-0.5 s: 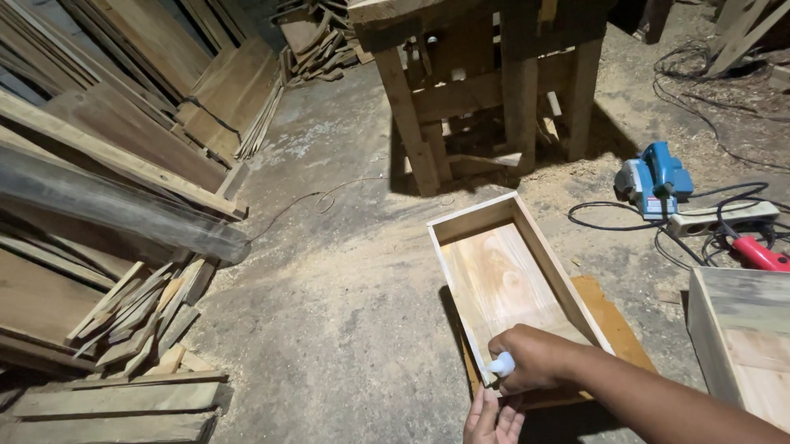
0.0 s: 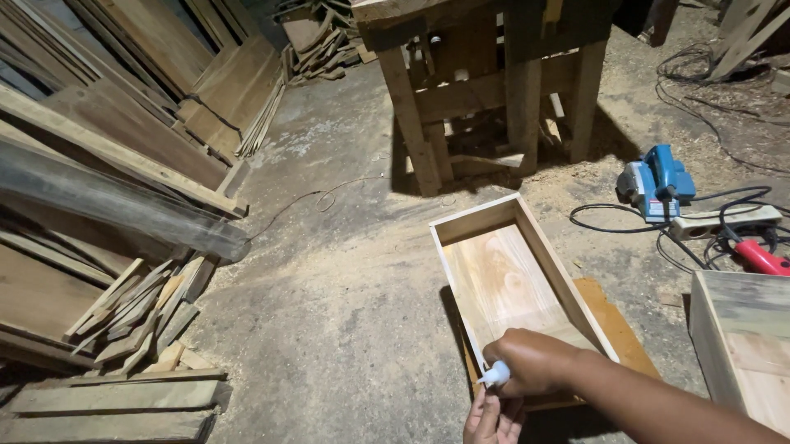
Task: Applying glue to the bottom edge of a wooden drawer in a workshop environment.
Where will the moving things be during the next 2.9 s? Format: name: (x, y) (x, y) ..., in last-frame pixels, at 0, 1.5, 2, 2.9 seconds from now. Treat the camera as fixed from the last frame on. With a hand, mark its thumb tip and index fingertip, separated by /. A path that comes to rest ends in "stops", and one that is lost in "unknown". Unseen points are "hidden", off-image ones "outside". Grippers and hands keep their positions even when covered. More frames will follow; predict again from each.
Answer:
small white glue bottle: (496, 374) (499, 378) (502, 394) (507, 399)
right hand: (506, 389)/(504, 382) (509, 393)/(507, 386) (503, 409)/(509, 392) (521, 408)/(508, 392)

